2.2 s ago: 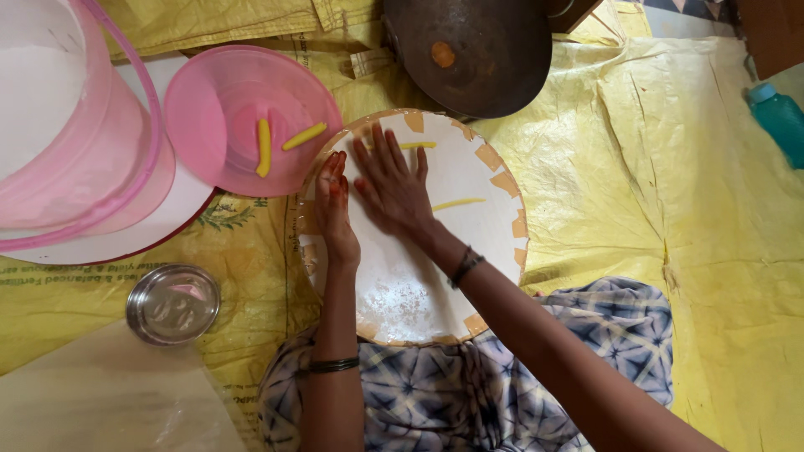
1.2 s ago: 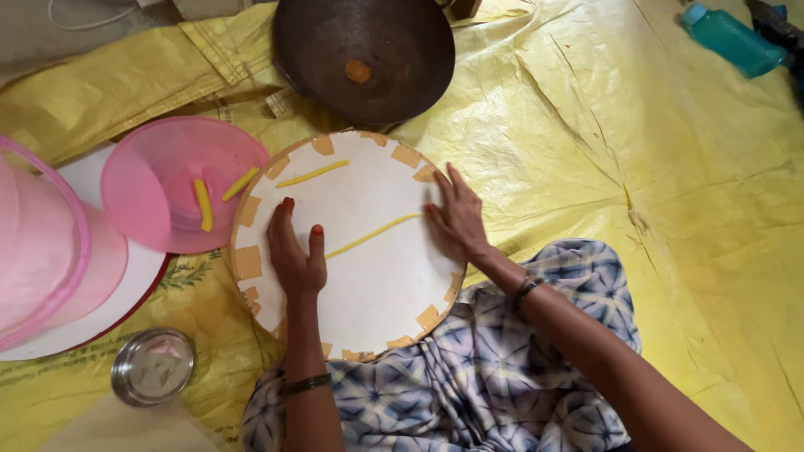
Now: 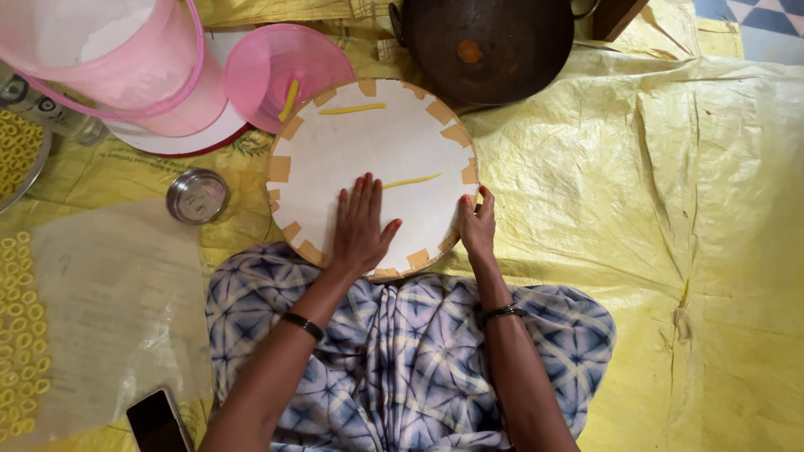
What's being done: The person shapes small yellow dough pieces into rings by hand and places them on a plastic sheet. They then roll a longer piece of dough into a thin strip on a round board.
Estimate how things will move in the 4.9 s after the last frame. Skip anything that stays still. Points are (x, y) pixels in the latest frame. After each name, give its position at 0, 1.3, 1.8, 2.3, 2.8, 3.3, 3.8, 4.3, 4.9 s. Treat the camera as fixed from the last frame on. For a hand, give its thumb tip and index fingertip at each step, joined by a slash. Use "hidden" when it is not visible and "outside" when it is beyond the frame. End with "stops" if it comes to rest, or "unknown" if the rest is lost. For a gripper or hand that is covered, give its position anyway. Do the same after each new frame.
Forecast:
long thin yellow dough strip: (389, 186) (388, 172) (385, 190) (378, 168) (381, 193) (376, 167) (385, 195) (378, 167) (385, 193)
left hand: (400, 219)/(376, 180) (387, 163)/(363, 124) (386, 210)/(369, 167) (408, 148)/(378, 115) (424, 213)/(402, 169) (429, 155)/(402, 116) (442, 237)/(419, 192) (434, 166)/(407, 129) (440, 228)/(417, 185)
right hand: (464, 191)/(482, 180) (482, 185)/(492, 177) (481, 182)/(487, 175) (481, 184)/(485, 176) (482, 182)/(486, 174) stops

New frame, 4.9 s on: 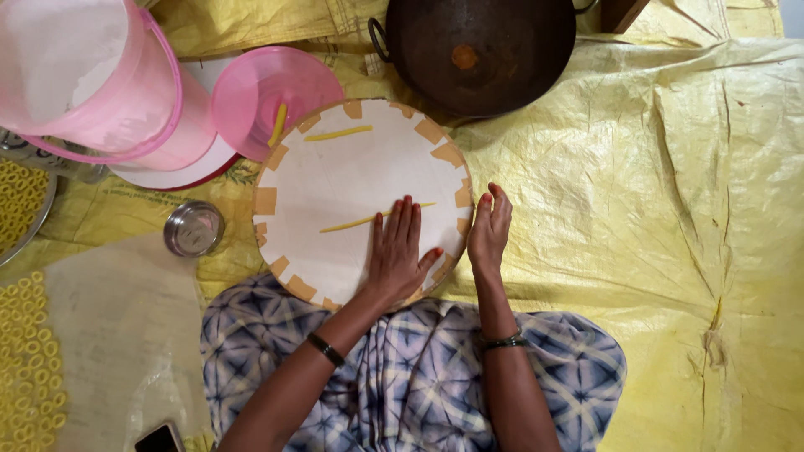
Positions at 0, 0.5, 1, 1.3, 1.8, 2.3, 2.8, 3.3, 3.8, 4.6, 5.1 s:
long thin yellow dough strip: (378, 217) (373, 191) (380, 220) (373, 184) (386, 224) (379, 188) (381, 214) (376, 189) (375, 203) stops
left hand: (440, 249)/(413, 204) (432, 190)/(406, 150) (441, 252)/(414, 206) (430, 167)/(399, 130) (455, 262)/(429, 213) (441, 168)/(413, 128) (408, 261)/(385, 213) (378, 201)/(347, 162) (373, 226)/(346, 185) (434, 222)/(406, 179) (440, 232)/(412, 190)

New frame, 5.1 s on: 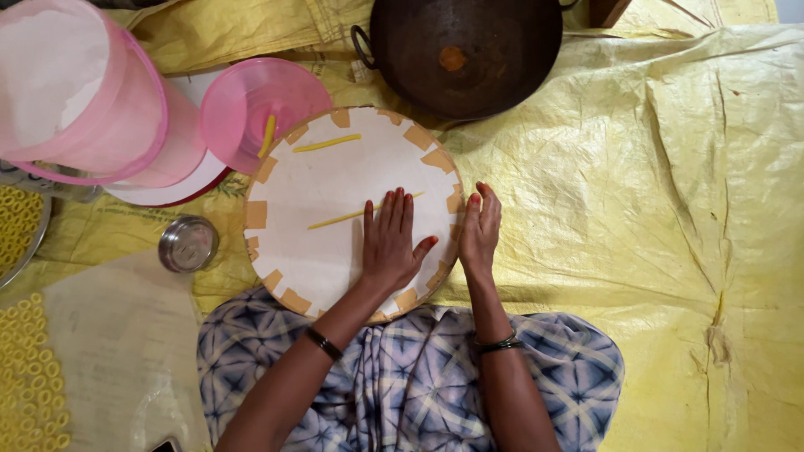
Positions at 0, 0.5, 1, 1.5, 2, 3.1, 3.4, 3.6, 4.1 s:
long thin yellow dough strip: (367, 211) (365, 209) (363, 195) (364, 193) (369, 206) (364, 187) (367, 200) (363, 183) (365, 204)
left hand: (435, 237)/(405, 195) (436, 229)/(403, 188) (417, 199)/(386, 162) (422, 199)/(387, 161) (439, 231)/(407, 189) (404, 208)/(370, 171) (407, 231)/(375, 192) (389, 195)/(355, 160) (366, 241)/(334, 204)

